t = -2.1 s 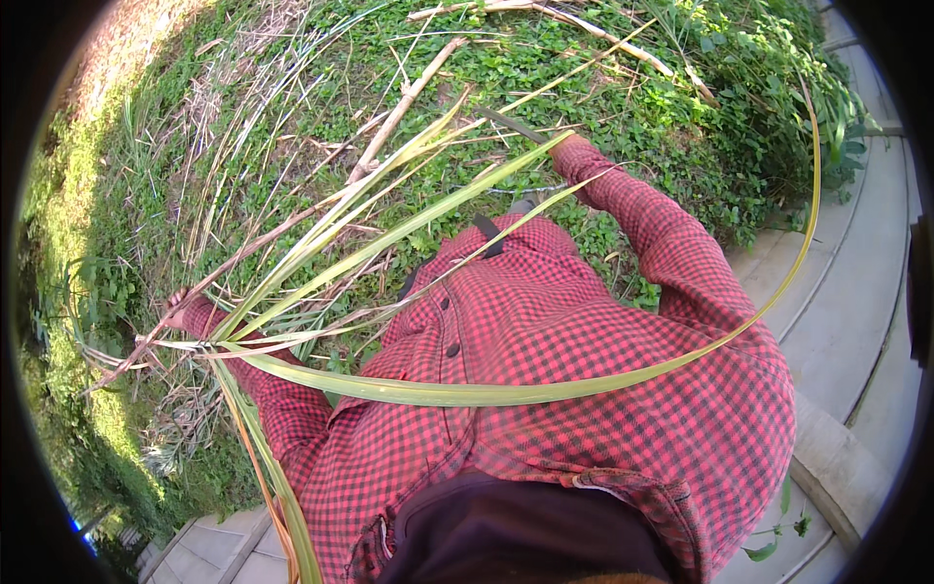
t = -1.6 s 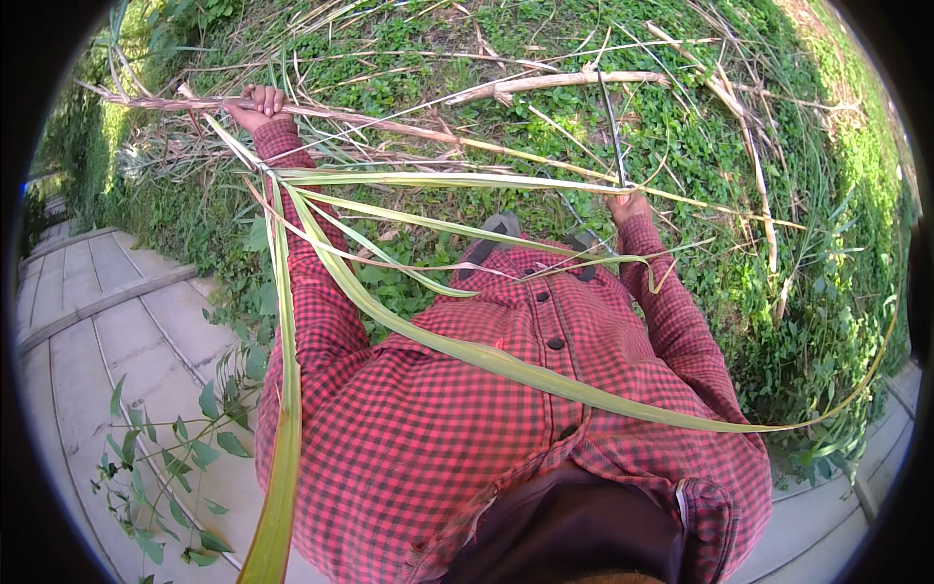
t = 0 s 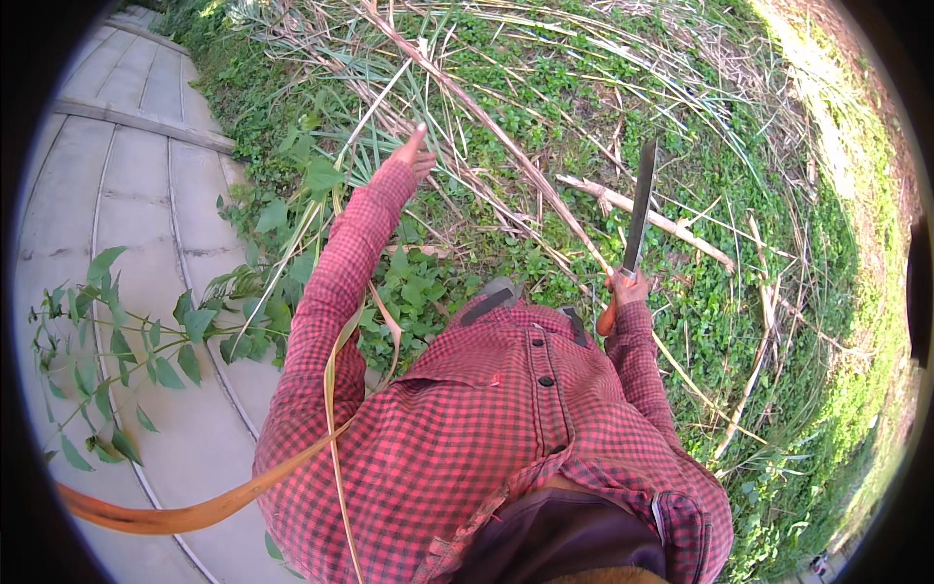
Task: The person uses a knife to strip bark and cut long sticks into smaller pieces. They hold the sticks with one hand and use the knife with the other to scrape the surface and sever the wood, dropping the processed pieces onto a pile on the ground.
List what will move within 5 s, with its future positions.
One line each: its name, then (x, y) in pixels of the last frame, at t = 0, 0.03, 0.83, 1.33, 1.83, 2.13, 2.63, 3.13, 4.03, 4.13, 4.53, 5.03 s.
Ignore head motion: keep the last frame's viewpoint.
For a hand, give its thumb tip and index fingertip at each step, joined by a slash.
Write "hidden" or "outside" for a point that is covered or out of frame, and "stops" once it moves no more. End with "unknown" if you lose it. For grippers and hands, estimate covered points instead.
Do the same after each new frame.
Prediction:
machete with orange handle: (638, 219) (636, 223) (626, 221) (535, 115) (632, 238) (636, 251) (600, 295) (643, 206) (607, 311) (603, 337) (676, 326) (586, 456)
long yellow cane stalk: (587, 242) (588, 246) (583, 207) (622, 175) (631, 203) (634, 204) (588, 255) (660, 147) (737, 221) (625, 290) stops
bunch of leafy cane tops: (387, 95) (387, 95) outside outside outside outside (362, 93) (391, 30) outside outside (647, 59) (715, 378)
left hand: (418, 126)/(421, 143) (414, 112)/(423, 142) outside/(406, 5) outside outside outside (397, 82)/(409, 91) (397, 9)/(401, 7) outside outside (685, 98)/(690, 107) (678, 426)/(676, 421)
right hand: (610, 271)/(618, 270) (609, 273)/(617, 272) (592, 257)/(610, 266) (521, 181)/(544, 195) (592, 284)/(603, 297) (601, 301)/(612, 310) (578, 301)/(589, 314) (603, 246)/(613, 266) (609, 292)/(617, 300) (569, 337)/(570, 344) (600, 330)/(614, 339) (550, 417)/(552, 428)

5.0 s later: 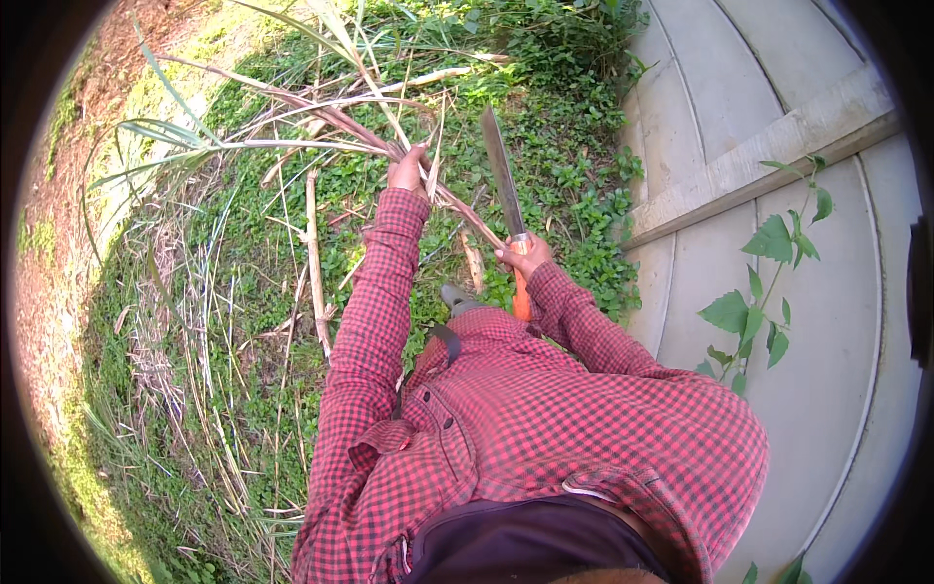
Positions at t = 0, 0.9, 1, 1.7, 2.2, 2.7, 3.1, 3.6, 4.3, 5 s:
machete with orange handle: (506, 197) hidden hidden (384, 290) (378, 239) (344, 276) (346, 347) (321, 340) (317, 341) (318, 443)
bunch of leafy cane tops: (372, 142) (513, 156) stops
left hand: (420, 145)/(419, 150) (386, 388)/(390, 393) (396, 424)/(403, 426) (434, 446)/(437, 445) (383, 394)/(386, 394) (465, 437)/(432, 433) (472, 428)/(452, 430) (451, 421)/(424, 423) (446, 407)/(420, 406) (430, 390)/(398, 399)
right hand: (496, 254)/(506, 244) (564, 240)/(577, 241) (542, 256)/(554, 248) (428, 281)/(426, 262) (411, 233)/(433, 229) (377, 238)/(375, 227) (335, 290)/(319, 277) (301, 296)/(273, 287) (302, 287)/(260, 292) (389, 411)/(383, 416)

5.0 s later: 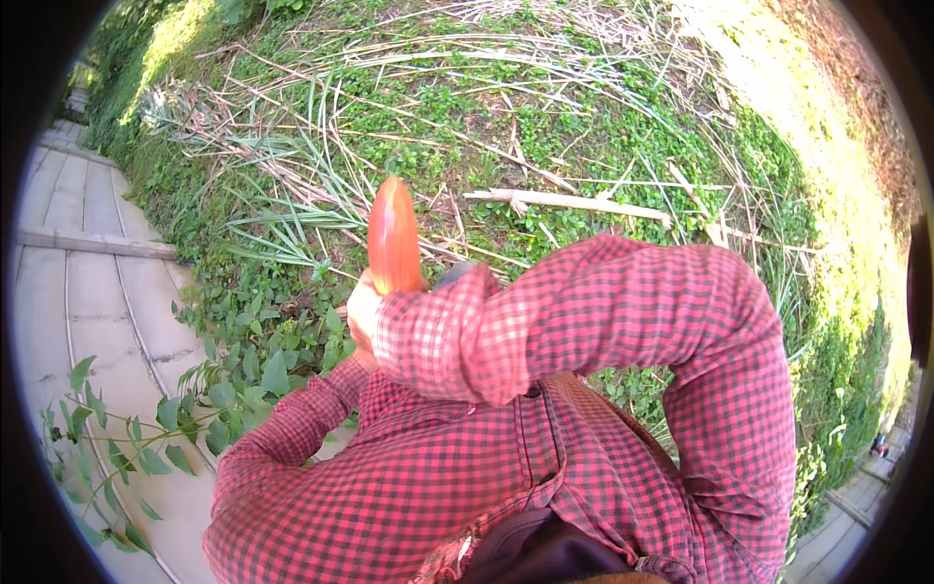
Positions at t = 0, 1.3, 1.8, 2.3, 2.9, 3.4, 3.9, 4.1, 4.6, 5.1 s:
long yellow cane stalk: (570, 288) (570, 288) (620, 318) (599, 310) (623, 378) (554, 200) (468, 123) (436, 97) (426, 40) outside
left hand: (422, 341)/(421, 305) (506, 244)/(516, 233) (505, 283)/(501, 281) (532, 270)/(524, 269) (596, 313)/(590, 301) (413, 113)/(417, 99) (352, 58)/(372, 59) (318, 34)/(332, 34) (236, 17)/(245, 18) (377, 43)/(377, 59)
right hand: (412, 339)/(408, 332) (515, 315)/(536, 330) (516, 323)/(541, 337) (671, 308)/(662, 306) (715, 421)/(714, 407) (669, 222)/(663, 219) (449, 85)/(444, 88) (456, 85)/(469, 72) (462, 11)/(478, 14) outside

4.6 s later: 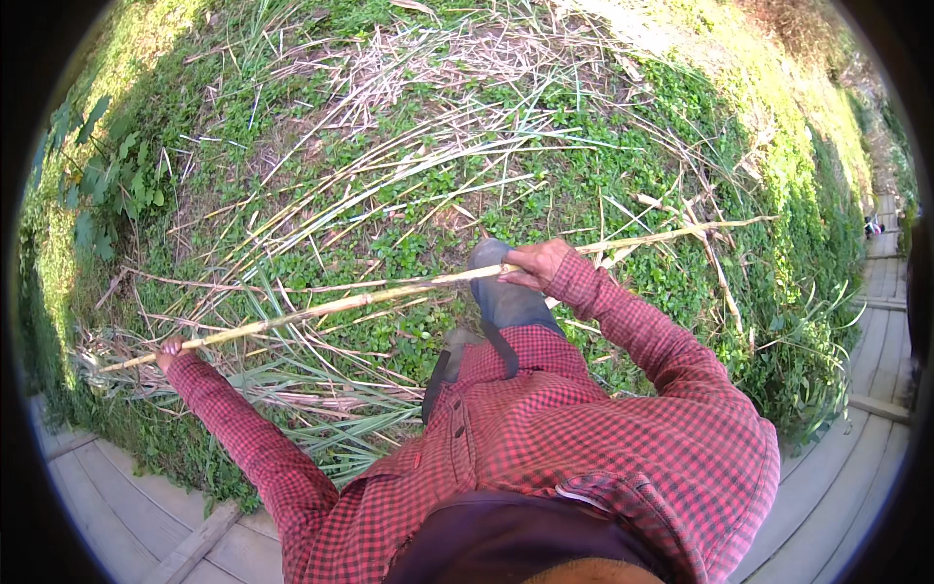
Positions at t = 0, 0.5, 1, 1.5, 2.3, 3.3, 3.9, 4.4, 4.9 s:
long yellow cane stalk: (430, 283) (201, 119) (375, 176) hidden hidden hidden hidden hidden hidden
bundle of stripped cane stalks: (401, 169) (401, 169) (401, 169) (350, 170) (350, 175) (310, 193) (300, 106) (365, 22) (550, 28)
left hand: (149, 348)/(161, 346) (344, 281)/(349, 289) (461, 329)/(423, 345) (418, 245)/(408, 244) (392, 208)/(396, 207) (376, 170)/(382, 164) (272, 205)/(307, 196) outside (472, 86)/(540, 160)
right hand: (504, 282)/(511, 261) (413, 34)/(412, 26) (420, 181)/(406, 165) (405, 154)/(402, 149) (398, 169)/(398, 161) (413, 169)/(384, 153) (458, 8)/(430, 6) outside unknown

